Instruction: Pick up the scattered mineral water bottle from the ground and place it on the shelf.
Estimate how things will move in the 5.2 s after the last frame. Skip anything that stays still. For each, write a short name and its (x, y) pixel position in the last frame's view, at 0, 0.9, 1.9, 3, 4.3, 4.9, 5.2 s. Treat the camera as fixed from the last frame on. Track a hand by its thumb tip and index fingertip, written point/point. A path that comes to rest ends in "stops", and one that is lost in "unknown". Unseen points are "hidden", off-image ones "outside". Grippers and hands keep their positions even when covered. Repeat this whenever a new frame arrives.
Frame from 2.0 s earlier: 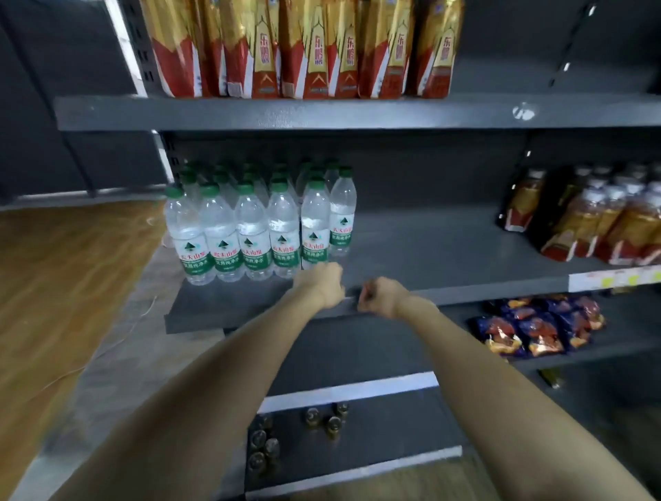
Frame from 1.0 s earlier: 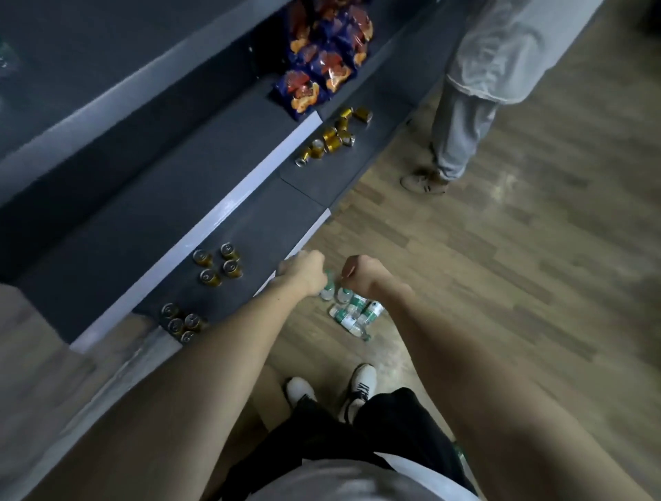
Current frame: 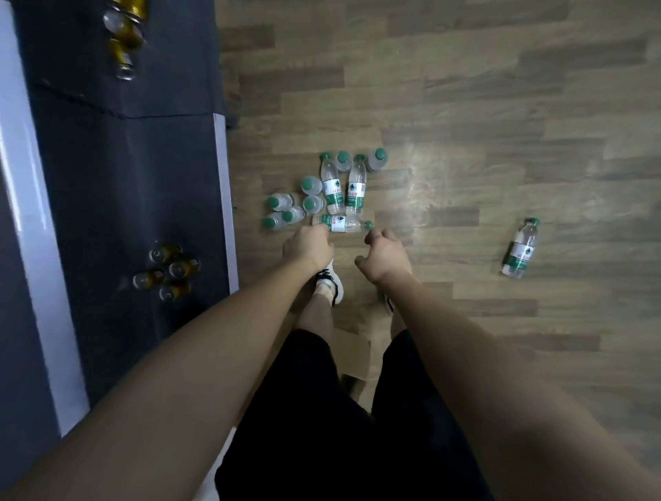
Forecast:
clear water bottle with green cap: (346, 223) (339, 223) (339, 240) (59, 102) hidden hidden hidden
left hand: (327, 240)/(327, 244) (325, 236)/(326, 236) (323, 239)/(325, 235) (124, 157)/(77, 96) unknown
right hand: (361, 257)/(370, 239) (344, 237)/(347, 221) (340, 253)/(352, 237) (200, 149)/(190, 105) unknown

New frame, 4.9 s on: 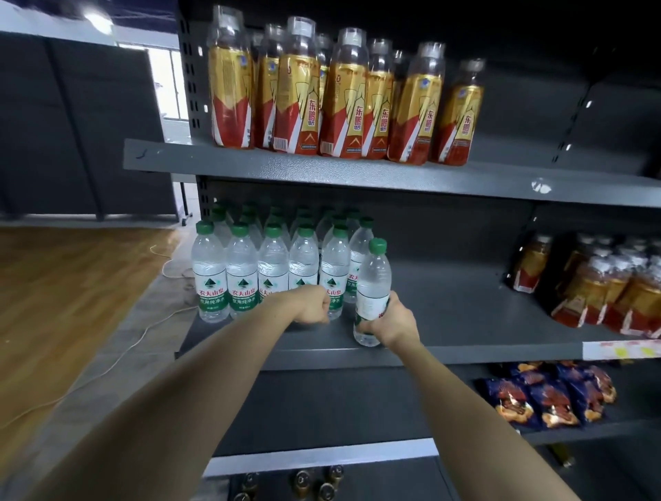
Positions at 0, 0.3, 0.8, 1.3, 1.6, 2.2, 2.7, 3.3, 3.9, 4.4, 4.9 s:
clear water bottle with green cap: (372, 293) (364, 293) (360, 291) (355, 287) (352, 277) (346, 271) (355, 268) stops
left hand: (325, 319)/(323, 318) (323, 310)/(325, 313) (322, 312)/(324, 314) (334, 313)/(336, 318) (333, 312)/(335, 315) (329, 306)/(328, 309) (337, 310)/(333, 312) (433, 459)/(430, 461) outside unknown
right hand: (357, 327)/(377, 304) (356, 321)/(374, 300) (367, 328)/(368, 294) (355, 315)/(377, 295) (353, 306)/(373, 288) (347, 302)/(365, 281) (358, 309)/(367, 301) outside/(477, 492) outside unknown

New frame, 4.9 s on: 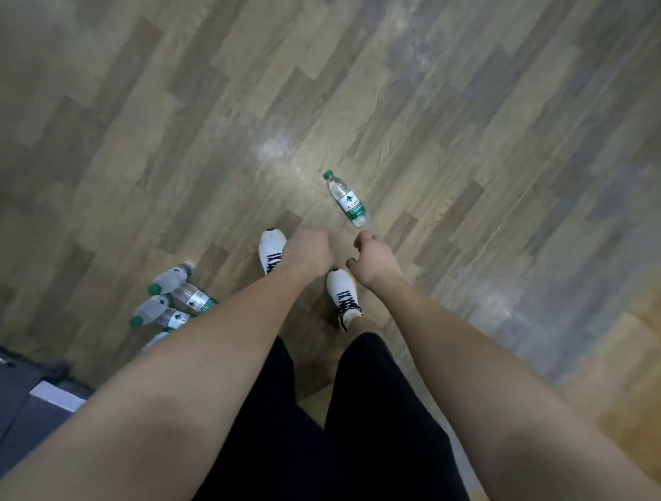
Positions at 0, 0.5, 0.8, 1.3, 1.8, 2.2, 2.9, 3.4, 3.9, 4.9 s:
clear water bottle with green cap: (347, 199) (347, 199) (347, 199) (347, 199) (352, 208) (348, 160) hidden hidden hidden hidden
left hand: (324, 247)/(322, 245) (340, 227)/(336, 223) (347, 220)/(344, 218) (338, 218)/(338, 218) (331, 222)/(327, 223) (323, 185)/(320, 188) unknown
right hand: (352, 259)/(358, 246) (355, 239)/(366, 227) (357, 225)/(368, 214) (357, 215)/(362, 204) (346, 230)/(360, 219) (344, 204)/(361, 178) unknown

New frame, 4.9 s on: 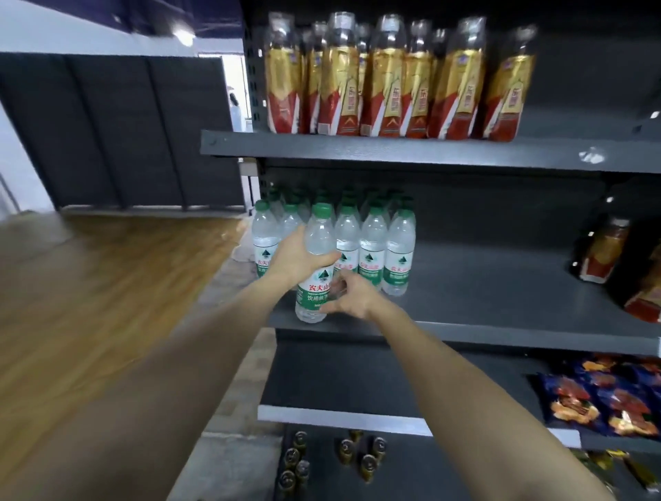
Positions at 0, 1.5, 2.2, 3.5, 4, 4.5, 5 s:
clear water bottle with green cap: (316, 264) (260, 260) (257, 261) (259, 250) stops
left hand: (346, 253)/(315, 229) (273, 260)/(251, 242) (266, 258)/(240, 238) (310, 349)/(307, 354) (423, 479)/(419, 481) outside outside
right hand: (320, 313)/(332, 290) (269, 291)/(273, 278) (270, 279)/(268, 273) (334, 366)/(337, 359) outside/(445, 500) outside outside

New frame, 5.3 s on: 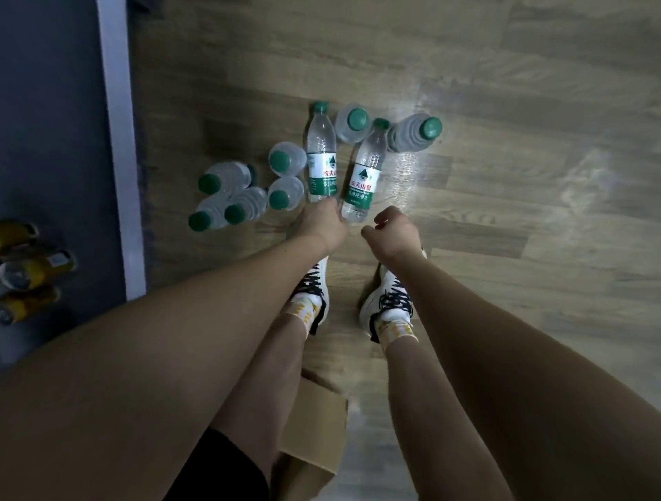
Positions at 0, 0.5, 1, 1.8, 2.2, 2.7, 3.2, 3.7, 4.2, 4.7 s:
clear water bottle with green cap: (365, 174) (372, 169) (368, 202) hidden hidden hidden hidden hidden hidden hidden
left hand: (339, 217)/(340, 220) (337, 187)/(335, 183) (340, 208)/(340, 208) unknown
right hand: (367, 228)/(375, 221) (350, 192)/(385, 188) (348, 233)/(360, 228) unknown

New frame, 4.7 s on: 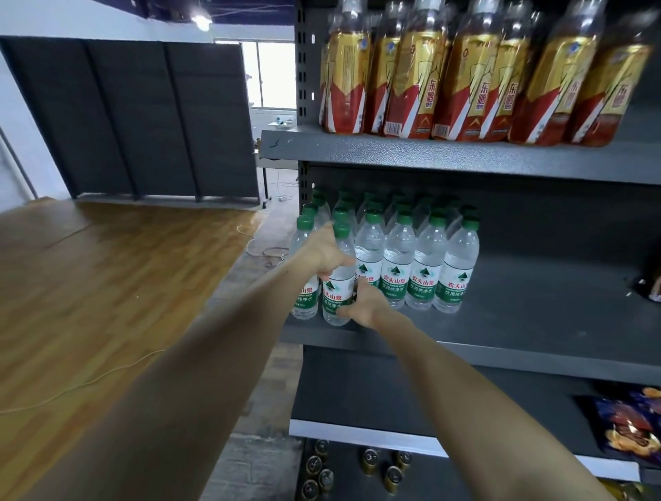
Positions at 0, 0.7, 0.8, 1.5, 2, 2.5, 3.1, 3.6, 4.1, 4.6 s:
left hand: (352, 260)/(328, 217) (345, 260)/(329, 235) (339, 261)/(328, 236) (340, 368)/(340, 366) outside outside outside outside outside outside
right hand: (338, 313)/(352, 287) (342, 311)/(355, 293) (344, 309)/(356, 295) (374, 363)/(382, 356) outside outside outside outside outside outside

